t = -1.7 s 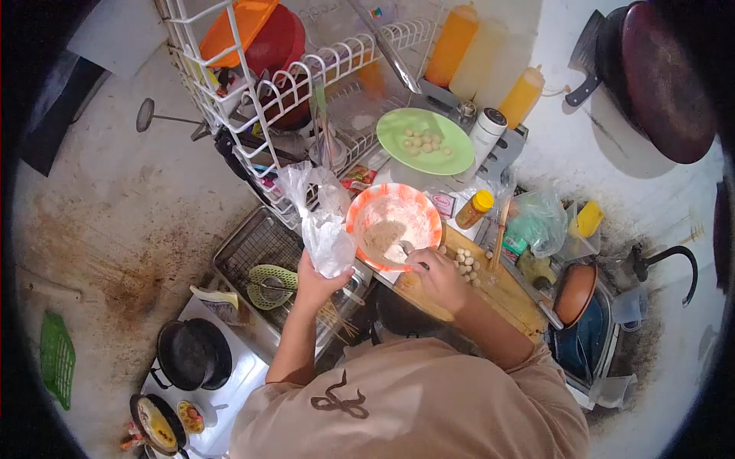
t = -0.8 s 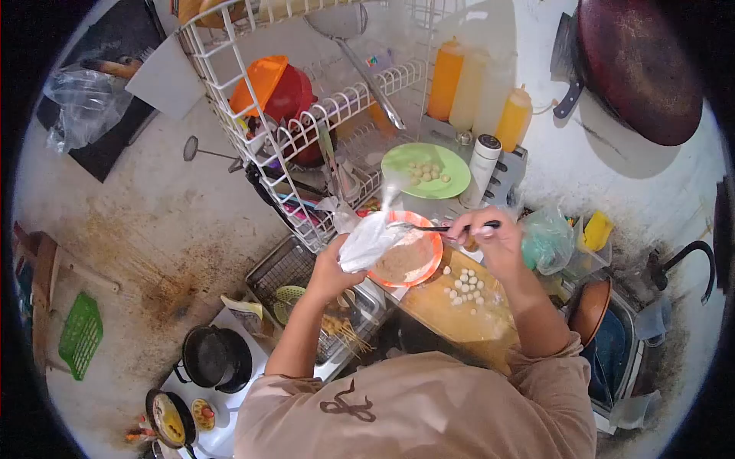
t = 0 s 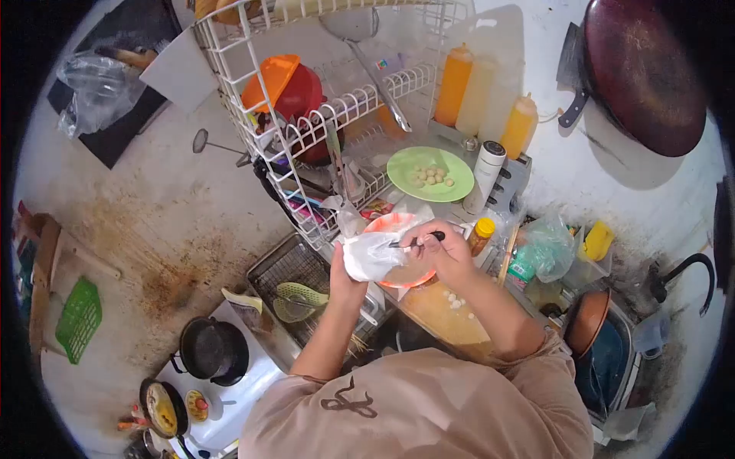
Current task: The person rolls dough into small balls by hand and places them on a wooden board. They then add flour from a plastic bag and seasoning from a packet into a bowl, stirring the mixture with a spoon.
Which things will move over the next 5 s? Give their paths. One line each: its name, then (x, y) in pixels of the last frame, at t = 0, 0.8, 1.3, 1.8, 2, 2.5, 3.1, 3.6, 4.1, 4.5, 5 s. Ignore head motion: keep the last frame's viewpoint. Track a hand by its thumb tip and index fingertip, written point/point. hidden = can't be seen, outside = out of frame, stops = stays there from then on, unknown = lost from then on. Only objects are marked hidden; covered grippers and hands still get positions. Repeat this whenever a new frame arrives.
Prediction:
large plastic bag of white flour: (373, 255) (377, 243) (375, 241) (362, 237) (353, 236) (356, 231) (362, 231) (372, 236) (369, 234) (368, 236) (354, 232)
metal spoon with black handle: (410, 242) (441, 253) (428, 240) (439, 241) (440, 242) (424, 267) (443, 234) (415, 236) (415, 237) (416, 242) (437, 246)
left hand: (334, 241)/(362, 230) (344, 225)/(357, 224) (347, 224)/(357, 220) (328, 221)/(340, 216) (322, 220)/(335, 214) (322, 216)/(336, 208) (328, 217)/(343, 209) (342, 219)/(357, 210) (338, 216)/(354, 208) (335, 217)/(353, 208) (317, 216)/(334, 204)
right hand: (425, 239)/(415, 237) (461, 245)/(450, 244) (464, 229)/(452, 232) (476, 231)/(466, 232) (485, 236)/(476, 237) (434, 279)/(434, 275) (490, 232)/(481, 231) (434, 229)/(426, 229) (437, 227)/(432, 227) (440, 233)/(434, 232) (475, 242)/(467, 242)

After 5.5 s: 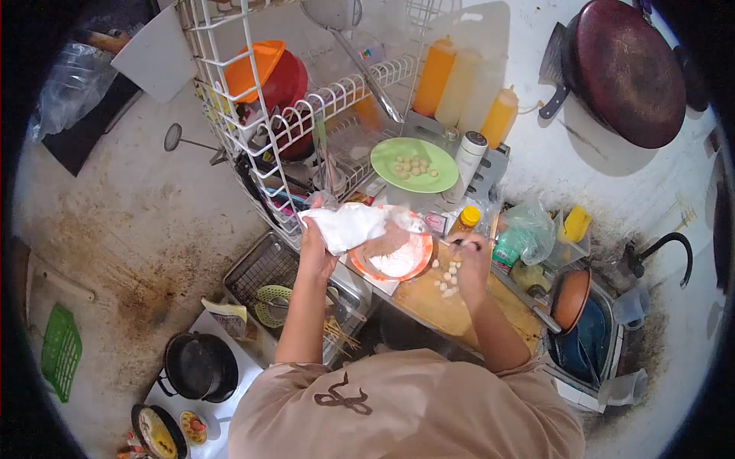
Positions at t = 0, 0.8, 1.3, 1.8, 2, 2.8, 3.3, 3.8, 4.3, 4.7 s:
large plastic bag of white flour: (347, 226) (347, 227) (353, 227) (359, 227) (360, 226) (349, 223) (347, 224) (360, 229) (376, 212) (465, 179)
metal spoon with black handle: (439, 239) (427, 224) (406, 228) (406, 227) (405, 228) (426, 239) (420, 250) stops
left hand: (303, 213)/(320, 198) (303, 217)/(319, 201) (314, 216)/(330, 201) (322, 210)/(340, 198) (321, 209)/(339, 197) (309, 208)/(325, 192) (302, 220)/(313, 199) (310, 236)/(319, 205) (354, 238)/(363, 228) (356, 276)/(342, 257)
right hand: (467, 240)/(460, 242) (471, 220)/(462, 218) (432, 214)/(424, 217) (428, 214)/(421, 218) (425, 215)/(419, 217) (456, 232)/(451, 230) (438, 240)/(444, 232) (416, 192)/(402, 215) (385, 146)/(388, 152) (486, 113)/(485, 125)

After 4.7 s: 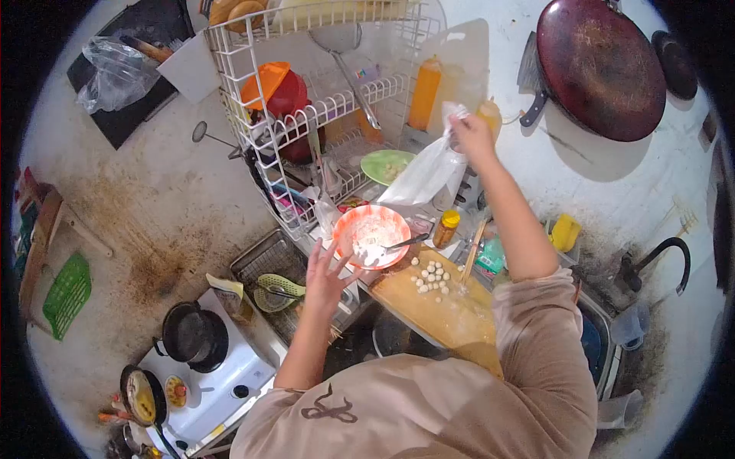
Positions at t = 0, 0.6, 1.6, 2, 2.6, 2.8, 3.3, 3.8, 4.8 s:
large plastic bag of white flour: (427, 174) (472, 190) (446, 201) stops
small clear plastic bag of flour: (326, 215) (326, 215) (329, 217) (331, 223) (297, 236) (303, 240) (344, 244) (341, 231) (349, 231)
metal spoon with black handle: (402, 243) (402, 243) (394, 247) (384, 239) (392, 235) (406, 224) (423, 201) (421, 189) (389, 203)
left hand: (326, 250)/(322, 239) (294, 314)/(286, 295) (339, 229)/(322, 218) (340, 229)/(326, 218) (315, 242)/(301, 228) (323, 258)/(309, 236) (357, 270)/(350, 243) (350, 253)/(345, 226) (347, 245)/(340, 218)
right hand: (448, 117)/(450, 129) (478, 147)/(481, 157) (403, 240)/(407, 236) (398, 252)/(388, 246) (404, 247)/(402, 244) (434, 217)/(430, 218) (448, 193)/(443, 189) (449, 180)/(446, 178) (407, 194)/(405, 190)

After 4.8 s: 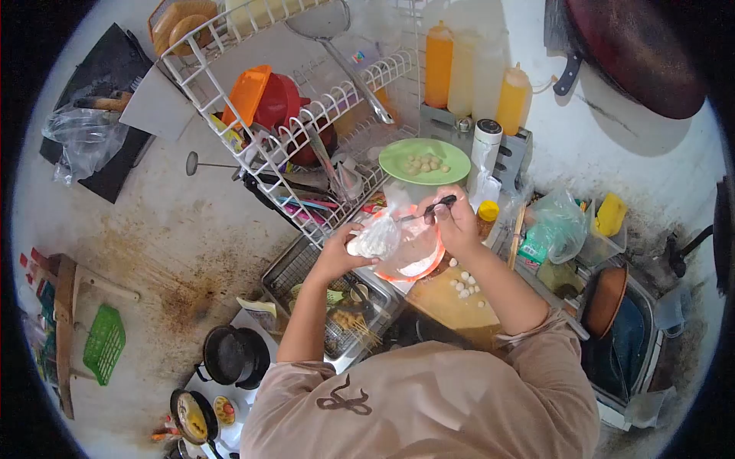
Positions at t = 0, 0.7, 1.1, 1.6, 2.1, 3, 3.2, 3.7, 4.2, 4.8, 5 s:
small clear plastic bag of flour: (377, 236) (372, 233) (373, 227) (369, 230) (374, 234) (356, 217) (348, 220) (350, 215) (351, 215) (345, 213) (345, 212)
metal spoon with black handle: (416, 215) (417, 226) (419, 225) (416, 224) (417, 214) (445, 219) (432, 233) (423, 254) (411, 258) stops
left hand: (374, 262)/(363, 231) (370, 243)/(349, 222) (370, 238)/(350, 222) (359, 239)/(345, 227) (363, 246)/(351, 233) (333, 224)/(331, 222) (329, 229)/(329, 228) (341, 229)/(342, 227) (349, 226)/(346, 221) (348, 232)/(329, 226) (340, 248)/(320, 242)
right hand: (435, 207)/(432, 200) (435, 210)/(434, 206) (435, 214)/(431, 213) (443, 213)/(440, 214) (434, 198)/(430, 199) (461, 204)/(460, 205) (442, 220)/(441, 217) (432, 287)/(428, 274) (436, 237)/(435, 230) (377, 216)/(377, 205) (378, 217)/(376, 202)

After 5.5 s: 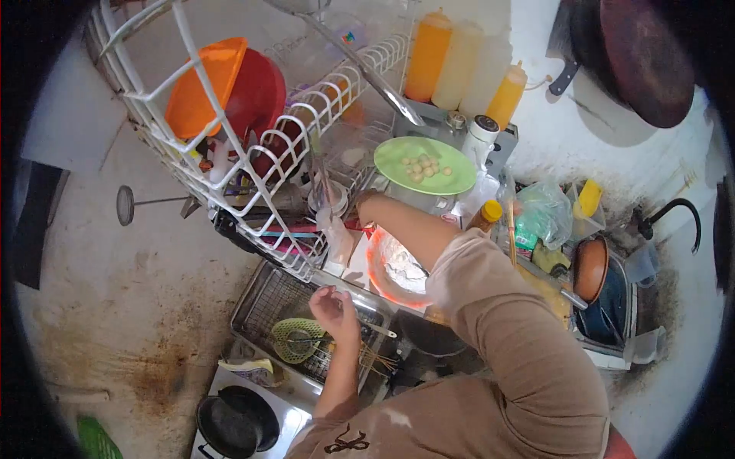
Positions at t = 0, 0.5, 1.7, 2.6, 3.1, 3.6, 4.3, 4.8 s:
orange and white bowl: (402, 266) (402, 266) (402, 266) (402, 266) (412, 258) (356, 298) (399, 273) (406, 252)
red seasoning packet: hidden hidden (517, 253) (545, 348) (564, 319) (578, 301) (581, 297) (598, 317)
left hand: (347, 294)/(325, 290) (391, 285)/(372, 272) (491, 253)/(497, 264) (539, 333)/(536, 332) (407, 288)/(386, 276) (348, 347)/(330, 327) (384, 313)/(373, 294) (391, 287)/(379, 268)
right hand: (368, 228)/(362, 214) (369, 208)/(368, 204) (529, 262)/(521, 259) (544, 339)/(542, 340) (566, 316)/(565, 317) (584, 298)/(580, 301) (584, 307)/(586, 297) (599, 325)/(603, 315)

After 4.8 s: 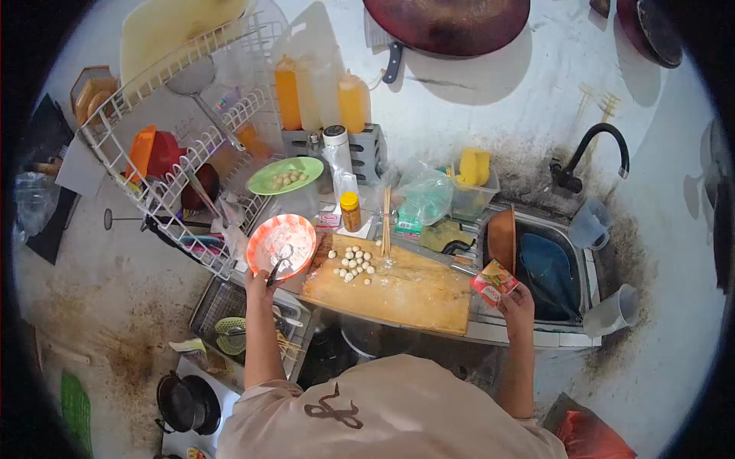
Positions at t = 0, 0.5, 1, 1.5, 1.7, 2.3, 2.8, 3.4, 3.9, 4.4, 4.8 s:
red seasoning packet: (494, 283) (479, 280) (390, 300) (373, 313) (371, 320) (402, 333) (415, 312) (326, 279) (282, 264) (275, 228) (263, 220)
translucent green plastic bag: (424, 195) (424, 195) (424, 195) (424, 195) (424, 195) (424, 195) (424, 195) (424, 195) (421, 176) (406, 185) (406, 185)
left hand: (266, 271)/(260, 258) (244, 273)/(236, 270) (397, 331)/(398, 313) (380, 337)/(381, 329) (379, 344)/(380, 335) (389, 326)/(388, 322) (410, 322)/(413, 322) (313, 288)/(322, 295) (270, 275)/(275, 277) (260, 242)/(260, 228) (244, 231)/(253, 219)
right hand: (504, 294)/(510, 283) (490, 292)/(494, 281) (403, 307)/(407, 286) (388, 321)/(388, 293) (388, 329)/(384, 298) (409, 343)/(401, 333) (428, 325)/(425, 324) (441, 231)/(436, 214) (429, 158)/(430, 144) (290, 217)/(283, 231) (272, 229)/(272, 219)

